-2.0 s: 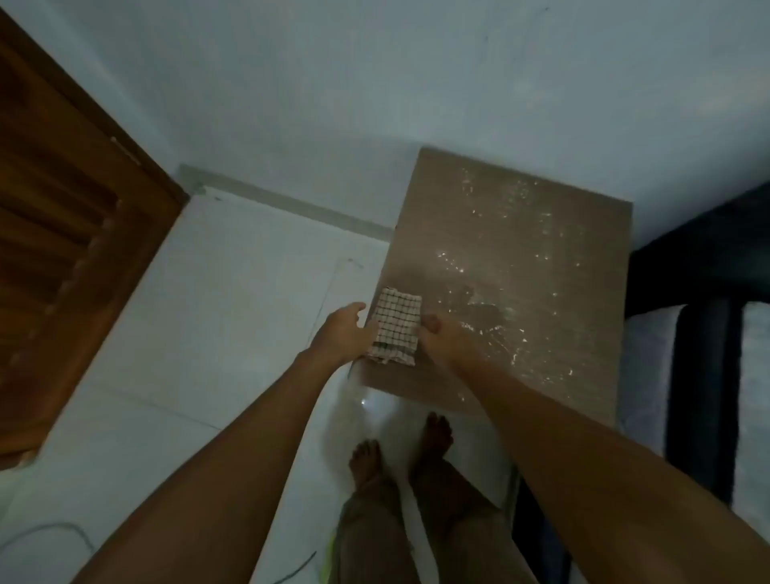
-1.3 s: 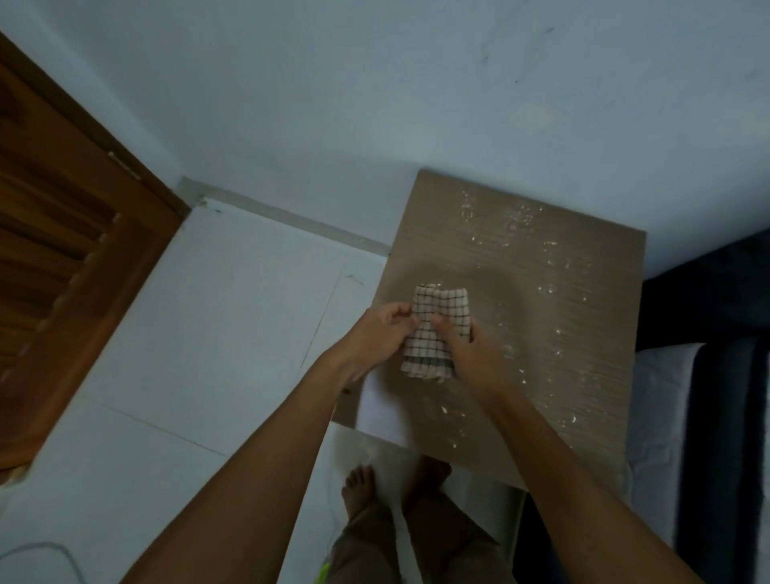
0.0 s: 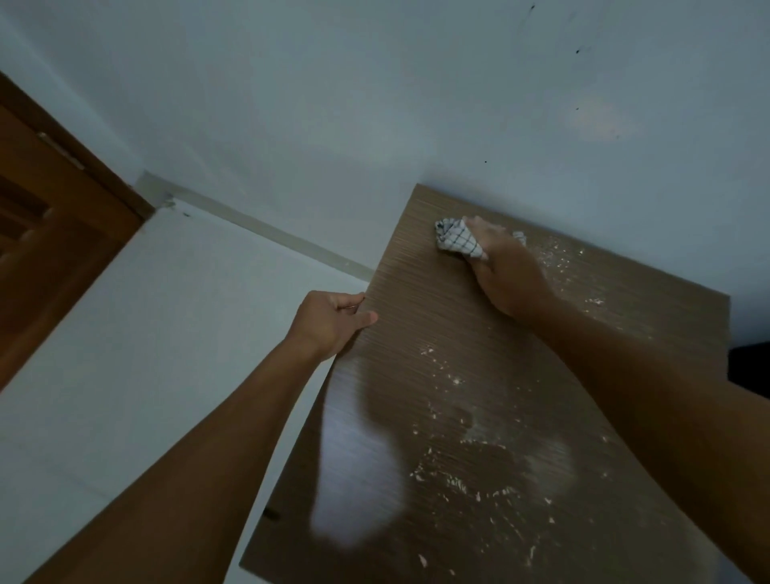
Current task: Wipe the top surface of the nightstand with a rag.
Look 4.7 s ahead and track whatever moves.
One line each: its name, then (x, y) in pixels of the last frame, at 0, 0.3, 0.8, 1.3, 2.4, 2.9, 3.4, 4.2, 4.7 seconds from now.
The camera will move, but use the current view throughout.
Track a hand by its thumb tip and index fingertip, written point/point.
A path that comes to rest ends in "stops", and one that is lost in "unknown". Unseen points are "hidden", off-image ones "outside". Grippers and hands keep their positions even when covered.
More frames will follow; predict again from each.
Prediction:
checkered rag: (467, 238) (434, 336) (455, 418) (561, 228) (575, 440) (627, 259) (569, 386) (759, 328) (657, 288)
left hand: (376, 319)/(365, 300) (377, 318)/(367, 302) (377, 308)/(364, 287) (465, 324)/(445, 263) (479, 363)/(470, 292) (508, 365)/(497, 288) (511, 361)/(501, 284) (514, 374)/(507, 295) (513, 375)/(506, 294)
right hand: (470, 252)/(468, 219) (444, 353)/(429, 307) (470, 435)/(440, 404) (575, 240)/(558, 215) (565, 459)/(543, 459) (635, 265)/(612, 253) (577, 395)/(566, 359) (764, 349)/(748, 315) (663, 298)/(648, 273)

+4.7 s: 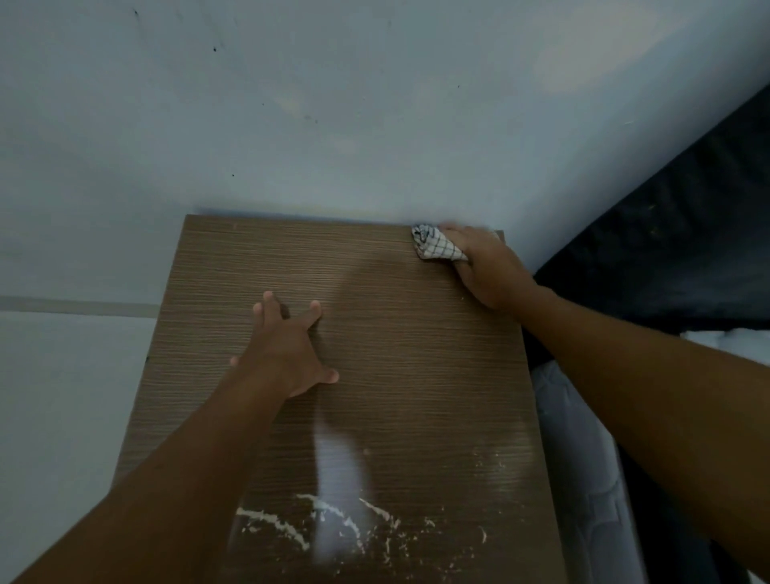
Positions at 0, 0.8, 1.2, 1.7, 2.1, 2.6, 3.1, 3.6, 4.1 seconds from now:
checkered rag: (440, 244) (442, 434) (560, 476) (510, 509) (388, 542) (392, 574) (381, 384) (222, 361) (248, 509)
left hand: (340, 374)/(315, 296) (341, 378)/(318, 304) (334, 412)/(315, 333) (301, 435)/(294, 358) (297, 449)/(296, 367) (297, 450)/(297, 367) (281, 435)/(286, 378) (122, 440)/(129, 400) (131, 470)/(133, 458)
right hand: (446, 252)/(430, 234) (449, 450)/(433, 406) (559, 505)/(551, 467) (514, 538)/(528, 481) (388, 581)/(409, 508) outside/(391, 552) (386, 411)/(379, 380) (234, 370)/(219, 352) (274, 518)/(216, 503)

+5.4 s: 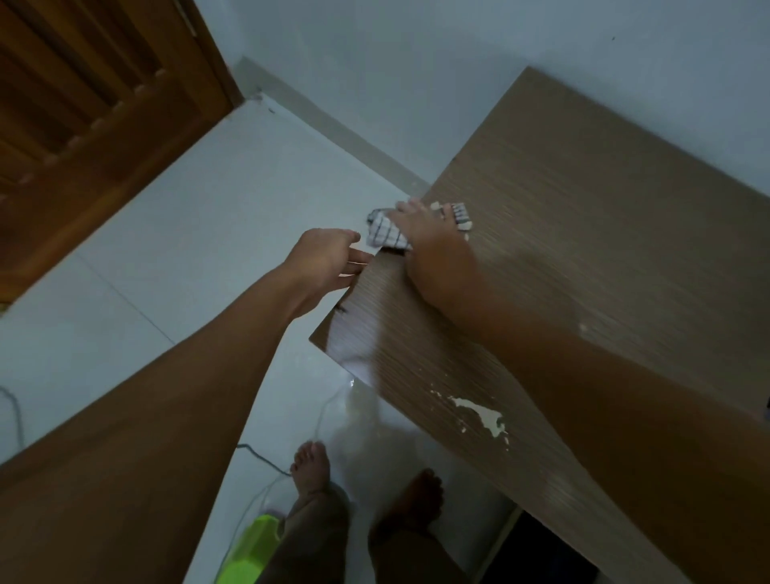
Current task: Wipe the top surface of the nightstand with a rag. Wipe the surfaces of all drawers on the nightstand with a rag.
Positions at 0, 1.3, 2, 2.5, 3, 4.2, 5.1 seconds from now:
checkered rag: (399, 228) (592, 397) (390, 406) (655, 517) (410, 355) (376, 371) (664, 325)
left hand: (351, 239)/(363, 241) (422, 292)/(383, 252) (422, 292)/(386, 249) (421, 293)/(384, 248) (371, 252)/(379, 265) (382, 270)/(380, 267) (462, 227)/(428, 211)
right hand: (417, 241)/(388, 204) (581, 426)/(617, 389) (394, 426)/(399, 390) (623, 529)/(674, 521) (388, 377)/(442, 344) (385, 389)/(373, 345) (682, 307)/(653, 303)

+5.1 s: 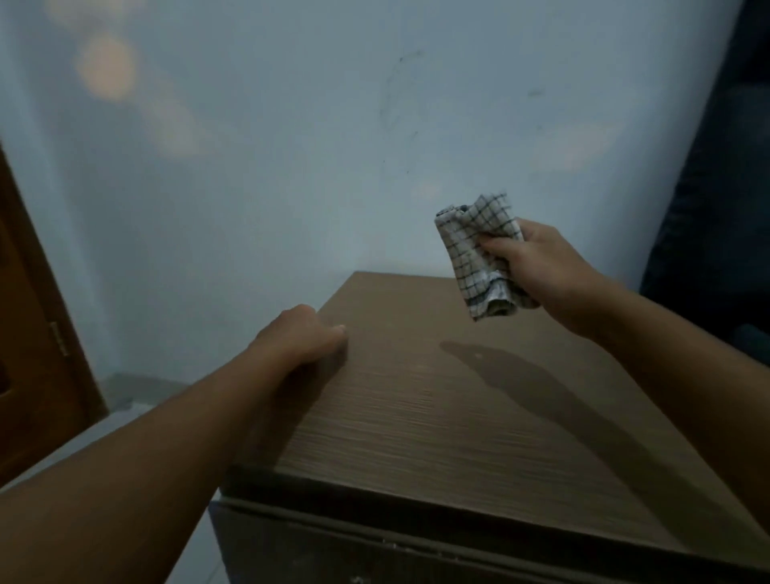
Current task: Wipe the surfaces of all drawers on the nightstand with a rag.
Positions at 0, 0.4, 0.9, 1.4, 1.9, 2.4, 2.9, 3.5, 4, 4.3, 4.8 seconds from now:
checkered rag: (484, 255) (569, 393) outside outside outside outside (199, 533) (229, 502) (184, 564) outside outside
brown wooden drawer: (469, 566) (469, 566) (469, 566) (445, 580) outside outside outside outside outside outside outside
left hand: (344, 328)/(313, 338) (305, 395)/(270, 402) (216, 495)/(216, 493) (236, 502)/(224, 516) (229, 517)/(219, 520) (200, 556)/(215, 532) (174, 583)/(209, 535) outside/(212, 537) (189, 573)/(211, 554) (206, 546)/(217, 534) (208, 539)/(218, 518)
right hand: (480, 238)/(464, 240) (572, 349)/(540, 338) outside outside outside outside (204, 558)/(212, 527) (231, 520)/(230, 480) (188, 583)/(171, 536) outside/(412, 570) outside

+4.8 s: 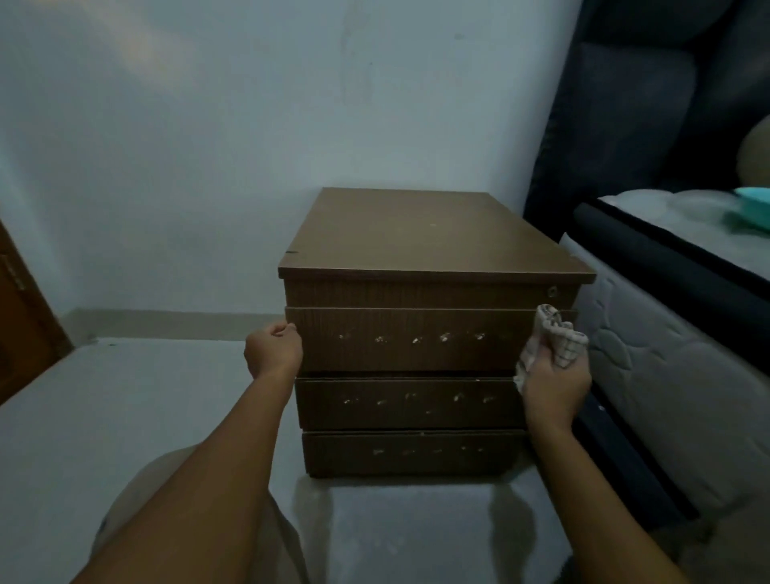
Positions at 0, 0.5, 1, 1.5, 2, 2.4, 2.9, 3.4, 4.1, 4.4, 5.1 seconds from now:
checkered rag: (550, 343) (575, 339) (445, 345) (314, 341) (295, 405) (370, 421) (438, 413) (554, 389) (524, 385) (513, 384) (466, 383)
left hand: (289, 326)/(286, 324) (292, 326)/(302, 332) (290, 301)/(290, 324) (281, 298)/(292, 325) (282, 314)/(293, 326) (298, 374)/(292, 367) (310, 374)/(301, 380) (310, 383)/(297, 389) stops
right hand: (541, 339)/(551, 329) (562, 346)/(572, 336) (429, 356)/(463, 335) (297, 357)/(323, 322) (300, 397)/(289, 390) (368, 407)/(366, 404) (439, 402)/(435, 394) (556, 404)/(557, 380) (532, 394)/(522, 382) (525, 393)/(512, 391) (471, 388)/(452, 381)

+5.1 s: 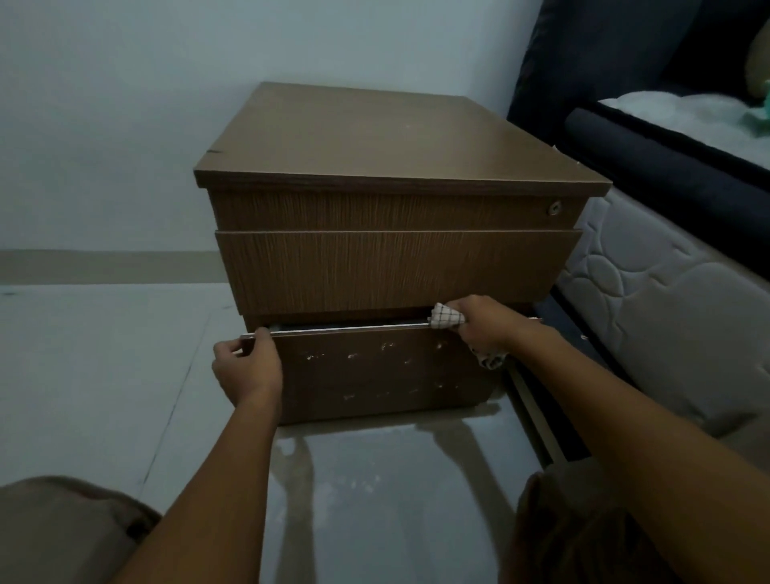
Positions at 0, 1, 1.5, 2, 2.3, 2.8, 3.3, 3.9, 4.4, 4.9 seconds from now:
checkered rag: (449, 319) (266, 331) (254, 321) (347, 357) (396, 350) (551, 348) (514, 329) (411, 341) (284, 353) (256, 400)
brown wooden drawer: (395, 359) (404, 355) (407, 352) (400, 353) (399, 344) (390, 341) stops
left hand: (259, 329)/(249, 338) (237, 368)/(248, 346) (242, 361)/(255, 351) (239, 338)/(260, 357) (243, 328)/(259, 344) (249, 321)/(254, 336) (248, 319)/(255, 337) (249, 318)/(255, 333) (252, 317)/(251, 333) (252, 318)/(241, 335)
right hand: (455, 324)/(433, 318) (278, 342)/(260, 324) (248, 313)/(221, 300) (336, 343)/(336, 333) (392, 342)/(394, 327) (543, 343)/(557, 340) (501, 335)/(527, 327) (392, 352)/(430, 334) (267, 362)/(309, 340) (252, 413)/(245, 408)

